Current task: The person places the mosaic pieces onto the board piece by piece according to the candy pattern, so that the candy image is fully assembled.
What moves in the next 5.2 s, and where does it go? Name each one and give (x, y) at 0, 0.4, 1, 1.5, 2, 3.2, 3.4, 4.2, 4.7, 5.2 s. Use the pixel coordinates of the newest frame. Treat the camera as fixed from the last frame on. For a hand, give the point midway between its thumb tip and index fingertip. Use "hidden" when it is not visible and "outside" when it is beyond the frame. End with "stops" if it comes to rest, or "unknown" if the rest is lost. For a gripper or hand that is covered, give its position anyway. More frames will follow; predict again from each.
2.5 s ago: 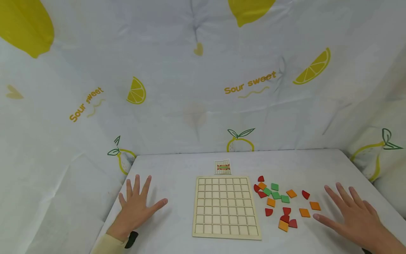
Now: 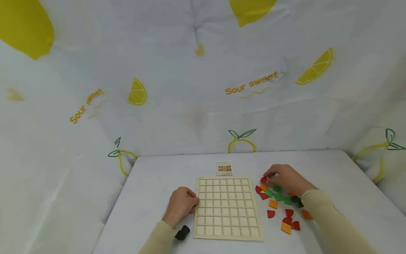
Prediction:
red quarter-circle tile: (264, 179) (257, 188) (249, 194) stops
right hand: (269, 182) (263, 190) (256, 195) (255, 197) (254, 197) (254, 196) (253, 196) (307, 203) (325, 208) (323, 209)

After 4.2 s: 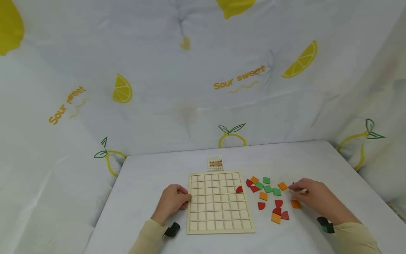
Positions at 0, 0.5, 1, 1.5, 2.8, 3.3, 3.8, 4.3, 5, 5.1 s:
orange square tile: (306, 198) (306, 198) (304, 197) (276, 189) (242, 196) stops
right hand: (295, 194) (312, 198) (311, 199) (281, 192) (248, 198) (246, 199) (245, 198) (247, 198) (250, 195) (254, 195)

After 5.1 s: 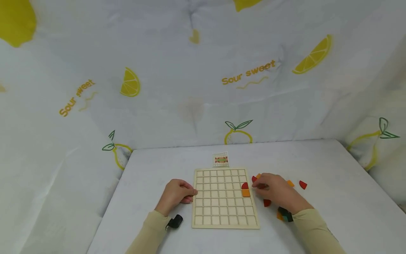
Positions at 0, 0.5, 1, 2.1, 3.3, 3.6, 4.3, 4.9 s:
right hand: (259, 193) (284, 199) (301, 210) (307, 207) (291, 201) (282, 198) (291, 203) (287, 203)

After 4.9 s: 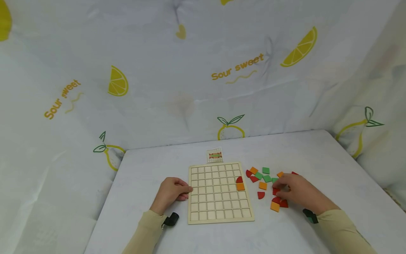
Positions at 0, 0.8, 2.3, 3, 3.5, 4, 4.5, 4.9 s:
red quarter-circle tile: (276, 191) (275, 192) (242, 193) stops
green square tile: (275, 180) (275, 180) (275, 180) (275, 180) (275, 180) (275, 180) (276, 181) (262, 180)
right hand: (280, 194) (281, 194) (248, 196) (249, 197) (258, 190) (284, 183) (282, 183) (269, 183)

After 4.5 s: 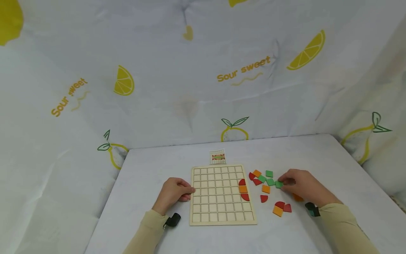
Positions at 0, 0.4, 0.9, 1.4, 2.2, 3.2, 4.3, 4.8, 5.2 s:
green square tile: (279, 184) (265, 183) (241, 186) (236, 188) stops
right hand: (286, 187) (272, 187) (246, 188) (241, 191) (240, 191) (249, 183) (270, 176) (288, 185) (296, 203)

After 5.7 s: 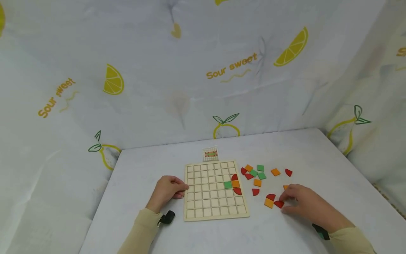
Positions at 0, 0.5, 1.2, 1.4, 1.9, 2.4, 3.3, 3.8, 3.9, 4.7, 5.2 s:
red quarter-circle tile: (279, 204) (276, 203) (276, 203) (276, 203) (244, 176) (229, 176) (226, 178) stops
right hand: (286, 207) (281, 206) (278, 206) (278, 205) (247, 181) (232, 181) (231, 181) (231, 181) (231, 180) (259, 183) (276, 191)

